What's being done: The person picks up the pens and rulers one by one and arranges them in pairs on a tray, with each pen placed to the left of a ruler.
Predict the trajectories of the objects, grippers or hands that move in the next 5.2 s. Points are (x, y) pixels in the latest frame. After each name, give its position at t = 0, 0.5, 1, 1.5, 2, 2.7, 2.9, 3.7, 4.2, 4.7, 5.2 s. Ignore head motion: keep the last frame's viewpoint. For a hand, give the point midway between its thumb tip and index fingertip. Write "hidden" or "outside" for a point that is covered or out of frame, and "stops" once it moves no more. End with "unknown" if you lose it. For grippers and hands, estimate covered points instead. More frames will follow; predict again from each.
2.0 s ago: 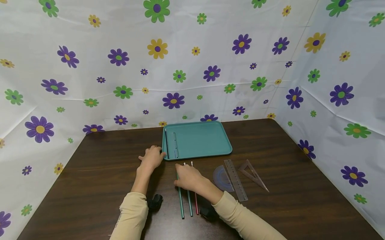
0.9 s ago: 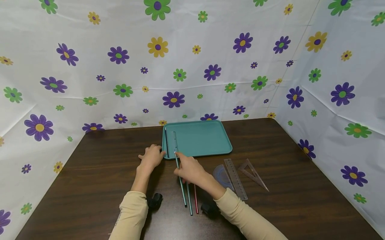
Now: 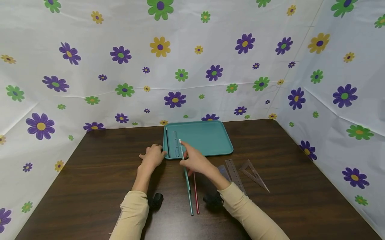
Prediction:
green pencil: (185, 165) (187, 157) (187, 150) (186, 145) (186, 142) (183, 142) stops
right hand: (182, 152) (185, 147) (187, 142) (186, 142) (185, 142) (183, 141) (183, 141) (182, 143) (181, 142) (186, 145) (193, 149)

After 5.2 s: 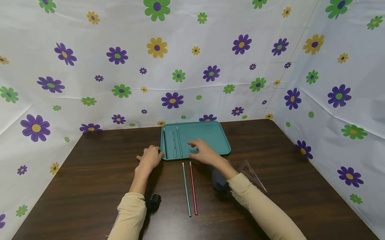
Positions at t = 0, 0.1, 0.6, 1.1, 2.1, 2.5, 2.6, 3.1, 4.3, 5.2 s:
blue transparent protractor: (220, 178) (220, 178) (220, 178) (220, 178) (220, 178) (218, 179) (218, 179) (217, 178) (215, 169) (208, 153)
right hand: (191, 150) (192, 150) (200, 156) (207, 165) (215, 183) (215, 183) (215, 184) (214, 182) (211, 166) (205, 149)

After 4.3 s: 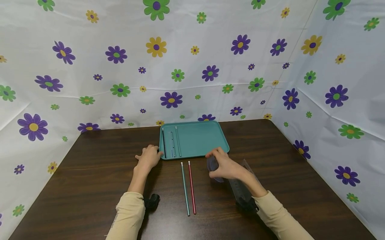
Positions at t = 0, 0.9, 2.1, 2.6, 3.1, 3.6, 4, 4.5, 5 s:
blue transparent protractor: (214, 168) (207, 152) (194, 142) (189, 141) stops
right hand: (210, 166) (204, 148) (191, 140) (188, 139) (184, 140) (183, 143) (184, 143) (182, 142) (182, 145)

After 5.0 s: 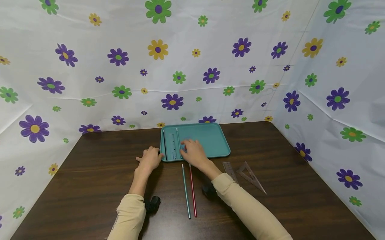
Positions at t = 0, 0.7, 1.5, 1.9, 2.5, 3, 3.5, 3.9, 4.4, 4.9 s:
teal pencil: (186, 191) (186, 191) (186, 191) (186, 191) (186, 191) (186, 191) (186, 192) (186, 190) (186, 185) (188, 171)
right hand: (183, 147) (182, 155) (181, 163) (181, 168) (182, 173) (183, 176) (183, 177) (182, 175) (183, 170) (186, 162)

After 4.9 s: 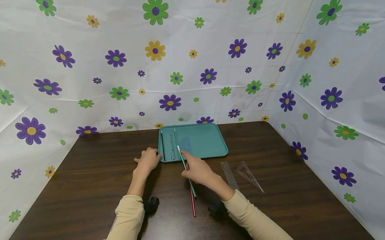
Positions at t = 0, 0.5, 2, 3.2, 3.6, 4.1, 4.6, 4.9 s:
teal pencil: (186, 171) (190, 162) (197, 147) (196, 142) stops
right hand: (184, 162) (189, 154) (198, 140) (197, 140) (196, 139) (195, 141) stops

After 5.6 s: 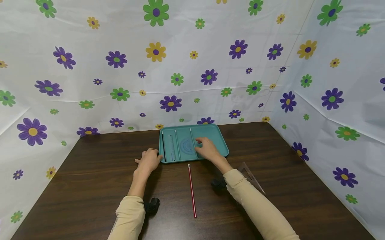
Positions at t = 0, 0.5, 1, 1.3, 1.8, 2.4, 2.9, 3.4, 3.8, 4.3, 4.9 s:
right hand: (198, 144) (199, 146) (201, 149) (205, 152) (212, 156) (219, 163) (225, 168) (226, 173) (225, 174) (225, 174) (224, 177)

